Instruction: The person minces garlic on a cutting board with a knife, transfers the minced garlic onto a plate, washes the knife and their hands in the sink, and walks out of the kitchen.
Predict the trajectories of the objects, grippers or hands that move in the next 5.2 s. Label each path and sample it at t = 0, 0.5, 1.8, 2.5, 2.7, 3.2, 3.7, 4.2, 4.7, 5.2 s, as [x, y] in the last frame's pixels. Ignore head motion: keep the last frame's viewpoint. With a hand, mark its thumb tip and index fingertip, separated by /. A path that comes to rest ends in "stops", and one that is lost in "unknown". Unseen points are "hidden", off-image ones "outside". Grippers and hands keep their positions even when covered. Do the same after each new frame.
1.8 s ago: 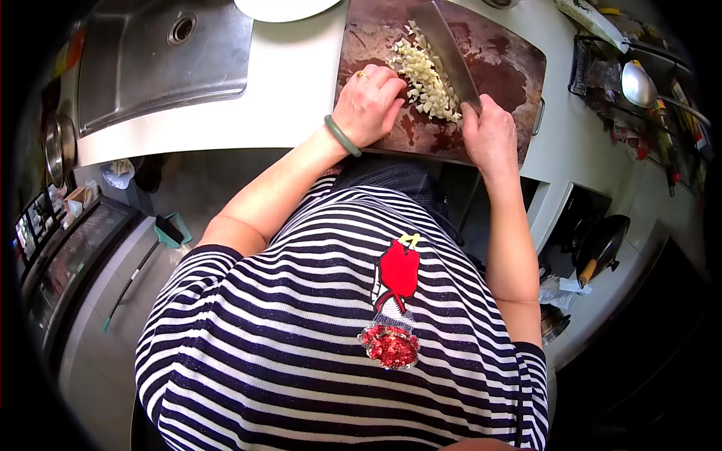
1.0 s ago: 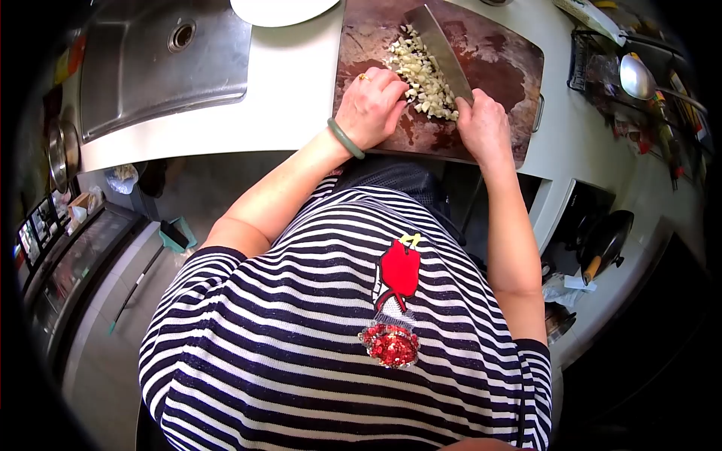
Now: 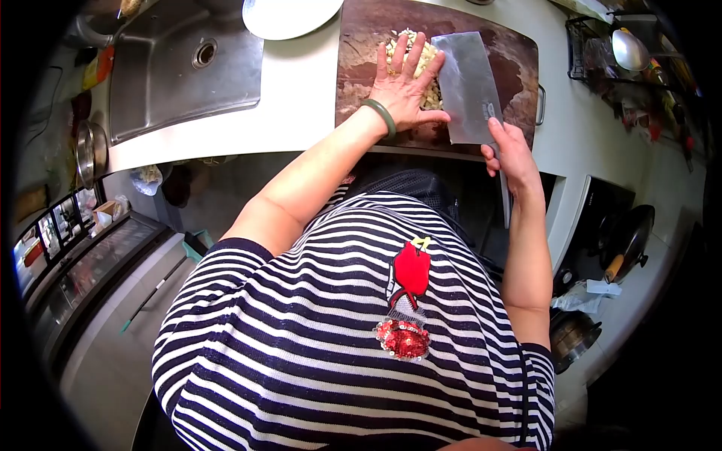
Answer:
steel cleaver: [470, 90] [460, 98] [450, 72] [421, 58] [422, 61] [418, 58] [407, 56] [415, 51] [412, 49] [419, 43]
pile of chopped garlic: [413, 54] [466, 80] [422, 74] [411, 70] stops
left hand: [448, 123]/[443, 58] [439, 137]/[458, 53] [401, 65]/[423, 55] [384, 73]/[407, 63] [385, 74]/[400, 63] [371, 67]/[387, 53] [371, 65]/[379, 44] [376, 69]/[380, 43] [378, 72]/[380, 44] [391, 65]/[394, 36]
right hand: [489, 118]/[477, 132] [486, 135]/[494, 129] [453, 129]/[458, 123] [438, 107]/[447, 114] [435, 108]/[444, 114] [431, 107]/[441, 112] [419, 103]/[430, 108] [426, 98]/[436, 105] [425, 99]/[434, 103] [431, 93]/[440, 98]

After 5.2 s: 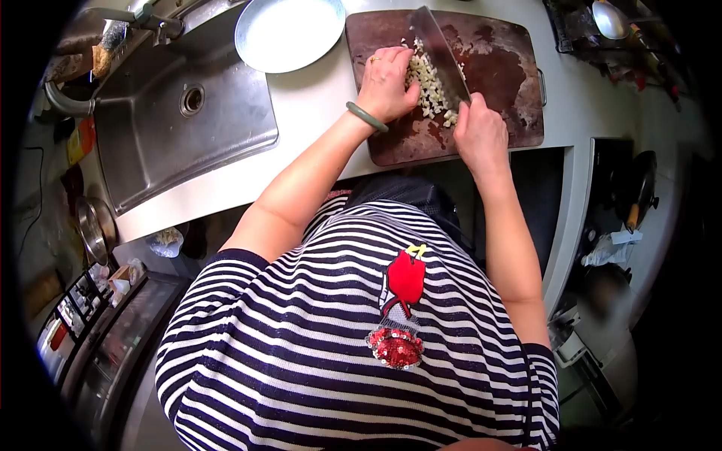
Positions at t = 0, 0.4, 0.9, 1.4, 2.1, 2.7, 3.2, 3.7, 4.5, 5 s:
steel cleaver: [440, 56] [449, 56] [450, 53] [458, 50] [442, 57] [435, 62] [440, 56] [430, 55] [458, 54] [449, 57]
left hand: [413, 81]/[409, 51] [415, 66]/[405, 33] [428, 104]/[434, 81] [444, 137]/[442, 131] [411, 84]/[411, 65] [408, 89]/[404, 65] [403, 89]/[398, 64] [403, 89]/[397, 63] [440, 117]/[440, 111] [411, 97]/[417, 89]
right hand: [462, 105]/[469, 107] [468, 101]/[476, 106] [469, 100]/[479, 106] [480, 96]/[488, 99] [464, 101]/[472, 104] [462, 108]/[469, 108] [464, 101]/[471, 102] [457, 100]/[465, 99] [481, 98]/[489, 99] [471, 108]/[480, 110]

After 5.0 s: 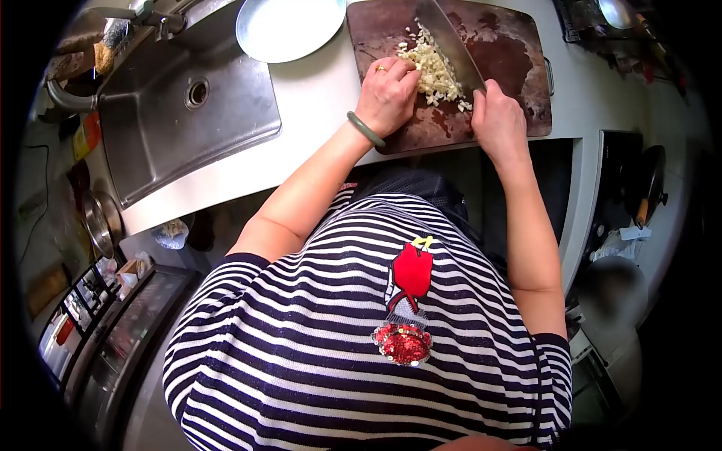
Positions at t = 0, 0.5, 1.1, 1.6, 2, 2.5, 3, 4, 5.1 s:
steel cleaver: [451, 43] [453, 37] [434, 46] [428, 50] [438, 46] [433, 46] [430, 46] [421, 45] [411, 52]
left hand: [413, 84]/[420, 76] [431, 101]/[436, 94] [404, 82]/[405, 74] [405, 89]/[406, 74] [412, 91]/[411, 70] [415, 98]/[417, 80] [409, 92]/[406, 74] [405, 86]/[400, 65] [386, 76]/[365, 41]
right hand: [475, 95]/[484, 97] [476, 86]/[485, 89] [460, 93]/[469, 94] [456, 96]/[465, 97] [462, 90]/[472, 92] [458, 90]/[468, 92] [457, 91]/[467, 92] [450, 89]/[459, 89] [442, 96]/[454, 98]

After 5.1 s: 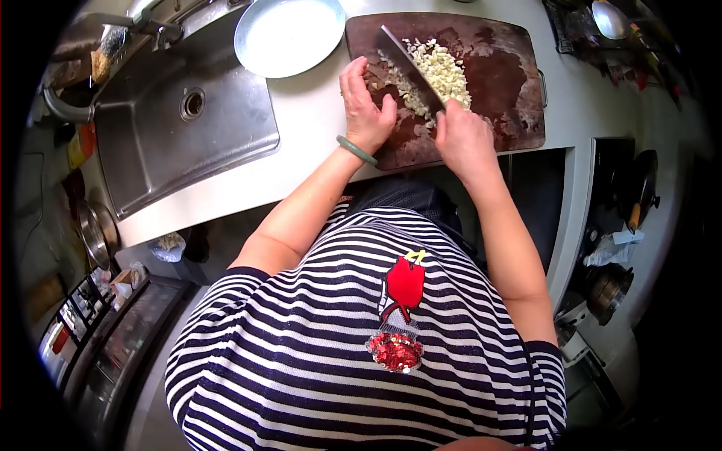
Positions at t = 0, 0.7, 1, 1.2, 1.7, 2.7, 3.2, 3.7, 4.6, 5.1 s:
steel cleaver: [411, 70] [455, 62] [444, 60] [450, 57] [450, 54] [444, 61] [430, 66] [417, 73] [442, 72] [454, 61]
left hand: [386, 93]/[366, 59] [439, 126]/[450, 92] [439, 160]/[450, 148] [450, 151]/[458, 139] [442, 130]/[446, 117] [399, 112]/[399, 95] [410, 97]/[414, 87] [389, 108]/[387, 91] [392, 101]/[395, 94] [413, 104]/[426, 95]
right hand: [441, 114]/[452, 116] [476, 105]/[485, 108] [467, 104]/[475, 107] [473, 103]/[481, 104] [473, 97]/[482, 100] [470, 103]/[479, 105] [460, 110]/[468, 109] [449, 118]/[456, 114] [469, 115]/[476, 116] [479, 105]/[488, 107]

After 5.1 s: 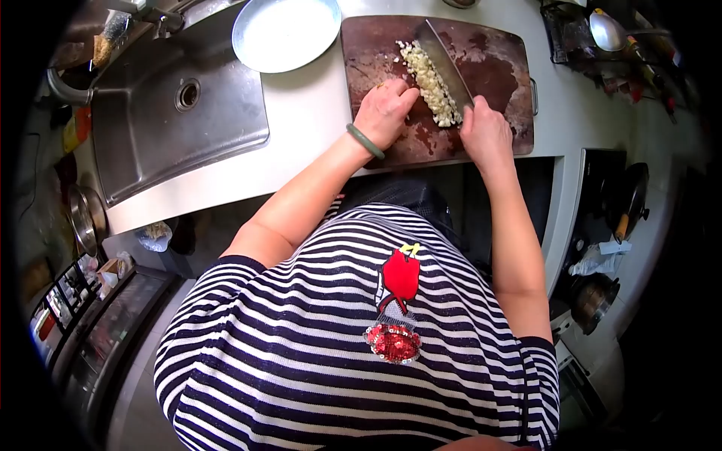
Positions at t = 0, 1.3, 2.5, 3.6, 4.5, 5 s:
steel cleaver: [444, 64] [425, 78] [425, 70] [414, 74] [427, 67] [457, 59]
left hand: [401, 104]/[414, 97] [406, 127]/[409, 121] [409, 105]/[407, 99] [385, 109]/[386, 101] [383, 98]/[383, 83] [398, 66]/[393, 44]
right hand: [466, 109]/[476, 111] [449, 124]/[458, 123] [450, 111]/[459, 111] [442, 115]/[450, 115] [451, 113]/[460, 115] [475, 103]/[484, 106]

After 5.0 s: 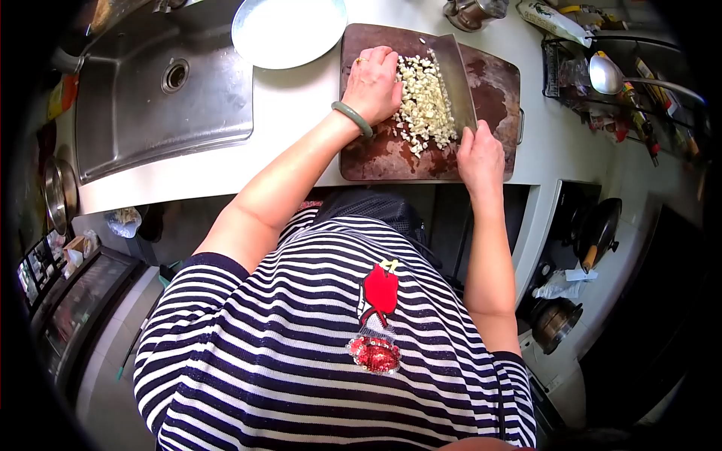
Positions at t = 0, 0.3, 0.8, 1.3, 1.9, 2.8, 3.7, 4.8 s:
steel cleaver: [456, 83] [450, 85] [448, 86] [463, 94] [438, 90] [456, 90] [438, 87] [441, 89]
left hand: [396, 81]/[395, 59] [372, 88]/[376, 83] [402, 68]/[411, 57] [425, 112]/[443, 103] [377, 95]/[383, 80] [389, 128]/[399, 115] [384, 122]/[390, 107] [408, 165]/[421, 152]
right hand: [466, 129]/[474, 133] [463, 129]/[469, 131] [464, 132]/[471, 134] [473, 138]/[481, 142] [452, 137]/[461, 141] [466, 133]/[473, 136] [456, 137]/[465, 139] [456, 132]/[464, 135]

